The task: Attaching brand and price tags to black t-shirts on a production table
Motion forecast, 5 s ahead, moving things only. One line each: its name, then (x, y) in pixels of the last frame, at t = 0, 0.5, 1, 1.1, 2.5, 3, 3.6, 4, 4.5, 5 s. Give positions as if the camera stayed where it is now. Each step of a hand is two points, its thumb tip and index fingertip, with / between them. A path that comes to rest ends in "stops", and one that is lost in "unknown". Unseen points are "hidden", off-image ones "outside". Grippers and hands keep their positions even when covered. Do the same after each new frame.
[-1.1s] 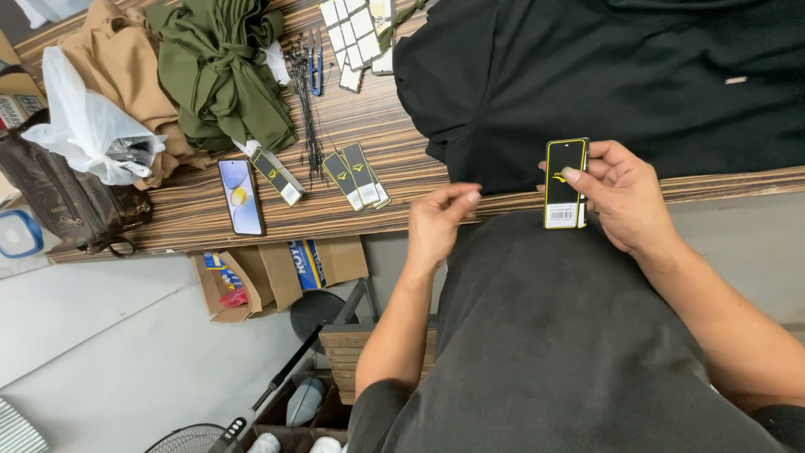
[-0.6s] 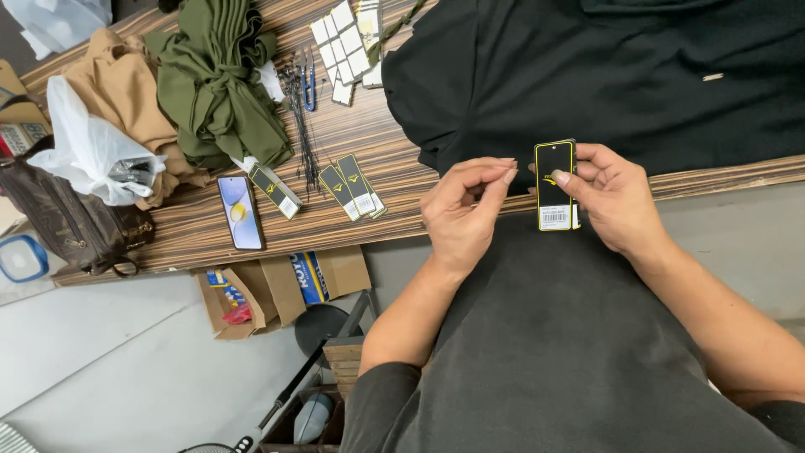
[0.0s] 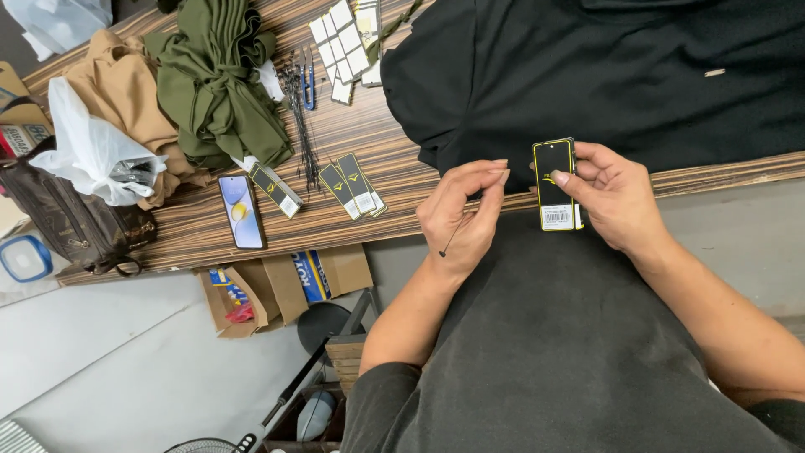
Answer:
black and yellow hang tag with barcode: (555, 185) (555, 186) (555, 186) (556, 185) (636, 183) (637, 181) (636, 171) (624, 172) (629, 176) (634, 181)
thin black tag string: (463, 224) (466, 227) (492, 216) (492, 212) (591, 217) hidden hidden hidden hidden hidden
white sticker label strip: hidden hidden hidden hidden outside outside outside (342, 34) (362, 46) (362, 47)
left hand: (503, 175)/(499, 177) (507, 176)/(502, 177) (529, 177)/(527, 176) (535, 174)/(534, 171) outside outside outside (335, 27)/(339, 42) (334, 53)/(316, 46) (337, 86)/(319, 78)
right hand: (555, 177)/(555, 145) (556, 177)/(555, 147) (558, 179)/(570, 125) (564, 179)/(581, 122) (669, 138)/(660, 137) (684, 138)/(676, 140) (675, 125)/(668, 127) (660, 124)/(654, 126) (668, 128)/(659, 127) (675, 135)/(670, 133)

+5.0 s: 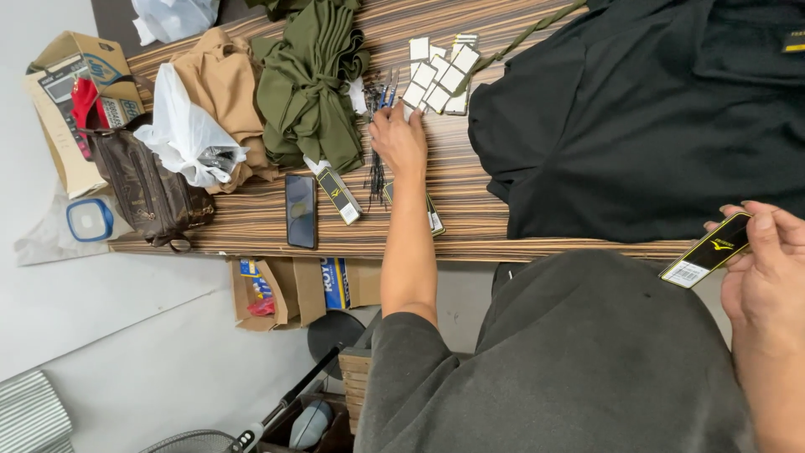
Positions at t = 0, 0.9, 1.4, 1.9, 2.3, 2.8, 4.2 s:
black and yellow hang tag with barcode: (708, 250) (705, 248) (703, 255) (764, 255) outside (768, 160) (752, 144)
thin black tag string: hidden hidden (667, 298) (693, 235) (717, 178) (751, 96) (747, 67)
white sticker label strip: (447, 81) (423, 84) stops
left hand: (415, 112)/(399, 103) (444, 113)/(440, 111) (447, 107)/(429, 100) (718, 266)/(763, 258) outside (740, 101)/(723, 89) (723, 76)/(722, 66)
right hand: (761, 213)/(753, 209) (755, 206)/(742, 204) (745, 209)/(729, 206) (797, 205)/(778, 201) outside (782, 103)/(769, 100) (769, 59)/(778, 61)

